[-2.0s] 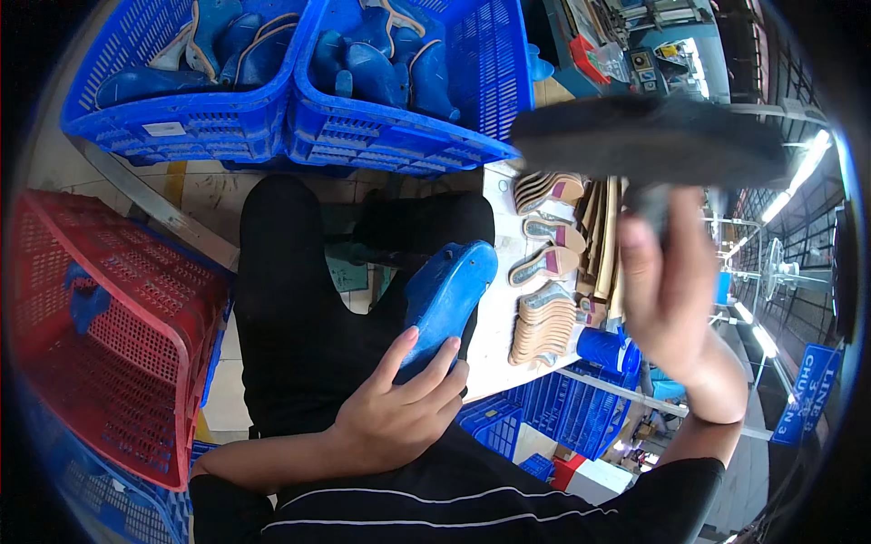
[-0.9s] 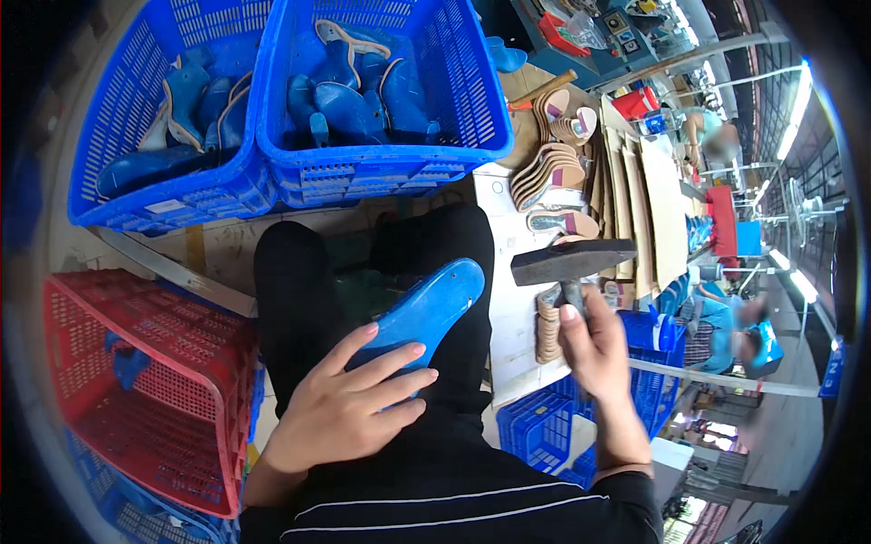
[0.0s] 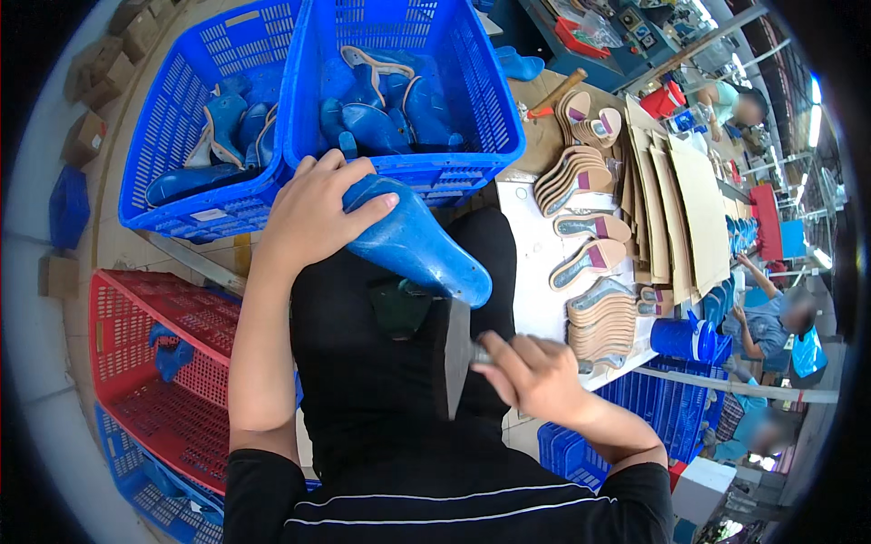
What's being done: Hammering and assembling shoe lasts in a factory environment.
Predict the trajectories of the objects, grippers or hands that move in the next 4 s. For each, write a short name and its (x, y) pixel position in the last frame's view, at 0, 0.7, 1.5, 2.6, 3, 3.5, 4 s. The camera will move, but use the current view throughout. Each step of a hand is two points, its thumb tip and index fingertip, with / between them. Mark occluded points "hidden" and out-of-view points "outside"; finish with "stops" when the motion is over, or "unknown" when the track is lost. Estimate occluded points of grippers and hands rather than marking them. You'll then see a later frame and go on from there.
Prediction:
black-headed hammer: (459, 356) (484, 329) (542, 249) stops
blue plastic shoe last: (411, 239) (403, 241) (394, 288) (374, 299) (389, 320) (405, 309) (405, 308)
tan-edged gray insole: (588, 261) (588, 261) (588, 261) (431, 223) (388, 292) (401, 292) (413, 290)
left hand: (389, 205)/(365, 174) (381, 196)/(356, 182) (342, 295)/(314, 259) (265, 281)/(302, 257) (324, 324)/(304, 267) (327, 343)/(311, 268) (353, 359)/(377, 294)
right hand: (479, 369)/(485, 339) (500, 348)/(515, 322) (534, 271)/(540, 267) (497, 290)/(514, 241) (456, 311)/(455, 254) (452, 318)/(460, 235) (468, 324)/(464, 251)

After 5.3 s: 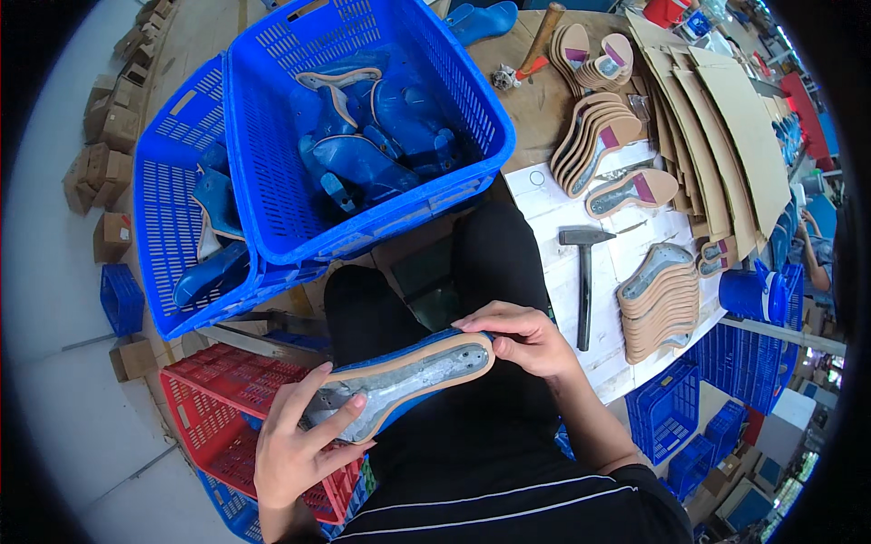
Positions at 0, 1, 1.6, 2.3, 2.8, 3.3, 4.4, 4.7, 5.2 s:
black-headed hammer: (585, 239) (585, 239) (585, 239) (585, 239) (584, 238) (594, 244) (519, 303) (518, 301) (508, 295)
right hand: (489, 351)/(463, 326) (492, 364)/(460, 323) (492, 344)/(460, 318) (494, 357)/(462, 317) (578, 271)/(603, 261) (589, 265)/(586, 273) (481, 369)/(513, 332) (483, 368)/(506, 325) (481, 364)/(482, 307)

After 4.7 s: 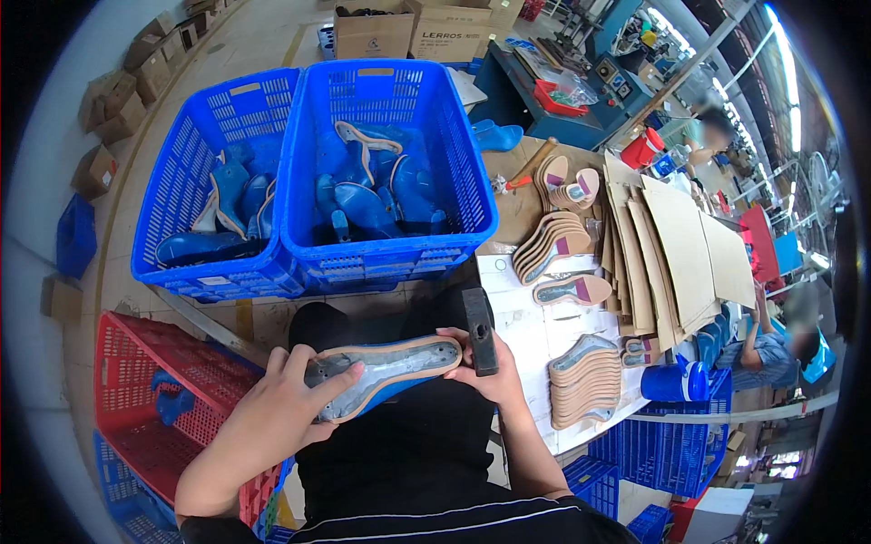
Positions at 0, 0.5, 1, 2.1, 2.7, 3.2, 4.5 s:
black-headed hammer: (479, 330) (472, 327) (536, 341) (646, 393) (672, 405) (643, 369) (503, 380)
left hand: (331, 426)/(361, 373) (332, 426)/(356, 372) (338, 431)/(358, 375) (352, 423)/(354, 372) (351, 421)/(356, 373) (349, 416)/(361, 371) (323, 378)/(335, 327)
right hand: (444, 378)/(467, 348) (441, 377)/(450, 332) (543, 358)/(519, 354) (585, 410)/(580, 372) (588, 411)/(581, 375) (586, 382)/(594, 345) (484, 397)/(494, 385)

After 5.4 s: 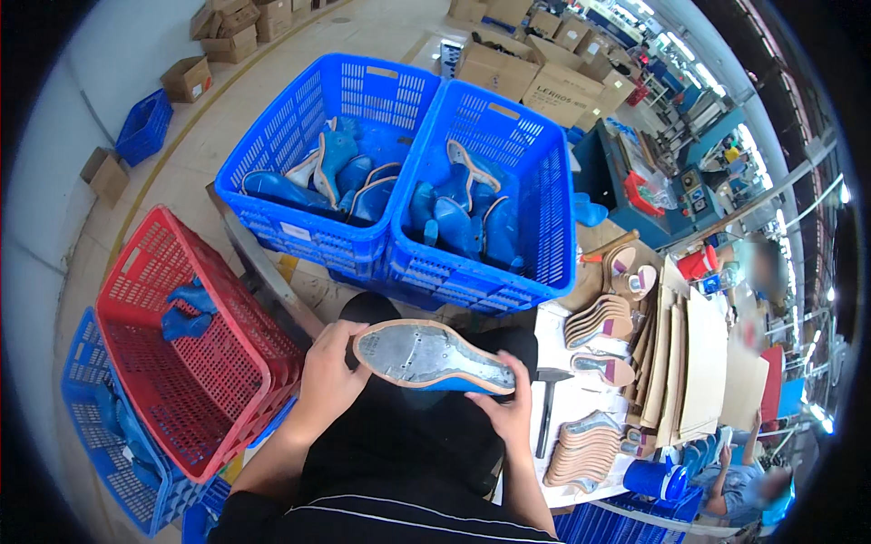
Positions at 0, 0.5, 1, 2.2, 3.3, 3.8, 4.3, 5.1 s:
blue plastic shoe last: (435, 374) (446, 338) (411, 324) (306, 188) (306, 176) (417, 274) (412, 306) (405, 326)
tan-edged gray insole: (433, 358) (408, 251) (384, 225) (299, 167) (307, 142) (413, 232) (412, 265) (400, 284)
left hand: (372, 359)/(365, 331) (418, 305)/(377, 247) (374, 247)/(367, 220) (187, 275)/(182, 274) (278, 174)/(276, 150) (317, 328)/(289, 283) (327, 318)/(300, 267) (326, 327)/(290, 278)
right hand: (465, 404)/(500, 355) (493, 388)/(436, 419) (479, 405)/(453, 367) (513, 356)/(481, 351) (487, 356)/(451, 358) (515, 266)/(504, 229) (489, 317)/(512, 268) (487, 342)/(511, 286)

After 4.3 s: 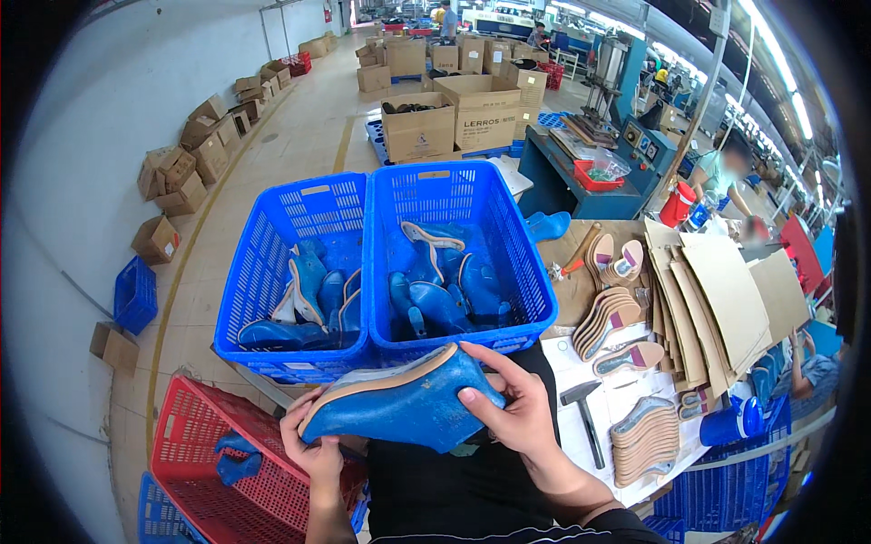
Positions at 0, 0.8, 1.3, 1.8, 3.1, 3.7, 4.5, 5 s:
blue plastic shoe last: (401, 405) (401, 424) (407, 450) (410, 508) (411, 510) (414, 497) (414, 491) (414, 488)
tan-edged gray insole: (385, 375) (380, 395) (384, 420) (384, 482) (386, 484) (388, 469) (387, 461) (388, 460)
left hand: (339, 438)/(305, 404) (340, 446)/(299, 418) (347, 469)/(303, 440) (335, 529)/(288, 485) (341, 533)/(296, 485) (344, 520)/(301, 474) (330, 509)/(294, 464) (344, 505)/(302, 463)
right hand: (461, 395)/(466, 345) (467, 415)/(472, 359) (491, 447)/(491, 380) (495, 524)/(500, 447) (512, 537)/(508, 445) (512, 517)/(503, 433) (501, 539)/(502, 434) (506, 520)/(502, 426)

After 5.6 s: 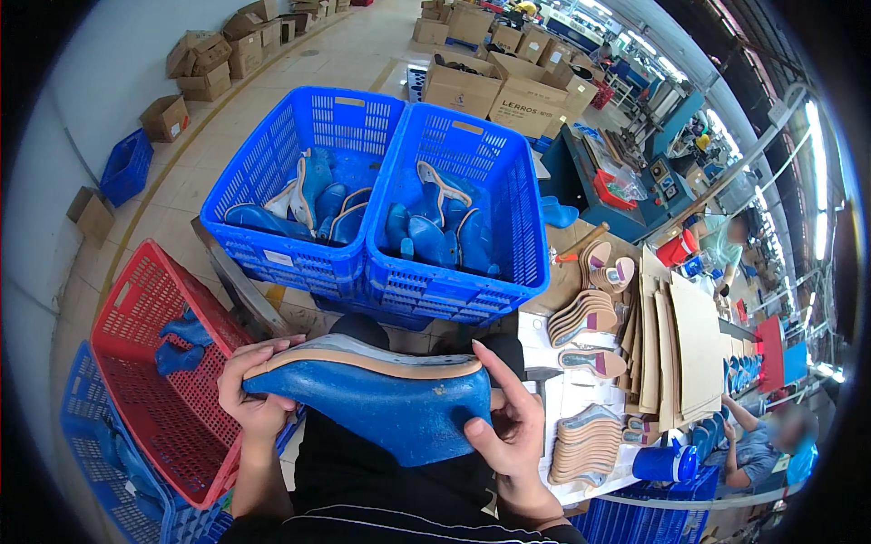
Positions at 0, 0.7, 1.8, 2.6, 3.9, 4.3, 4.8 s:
blue plastic shoe last: (378, 401) (380, 398) (393, 403) (396, 411) (384, 421) (386, 420) (391, 421)
tan-edged gray insole: (365, 360) (367, 358) (381, 362) (384, 371) (377, 429) stops
left hand: (301, 407)/(267, 346) (300, 404)/(271, 345) (312, 407)/(283, 352) (311, 421)/(277, 358) (193, 412)/(221, 382) (198, 404)/(228, 379) (208, 392)/(244, 375)
right hand: (460, 422)/(484, 343) (456, 411)/(483, 353) (473, 412)/(500, 386) (474, 420)/(508, 385) (445, 460)/(493, 427) (443, 461)/(496, 438) (463, 469)/(484, 454)

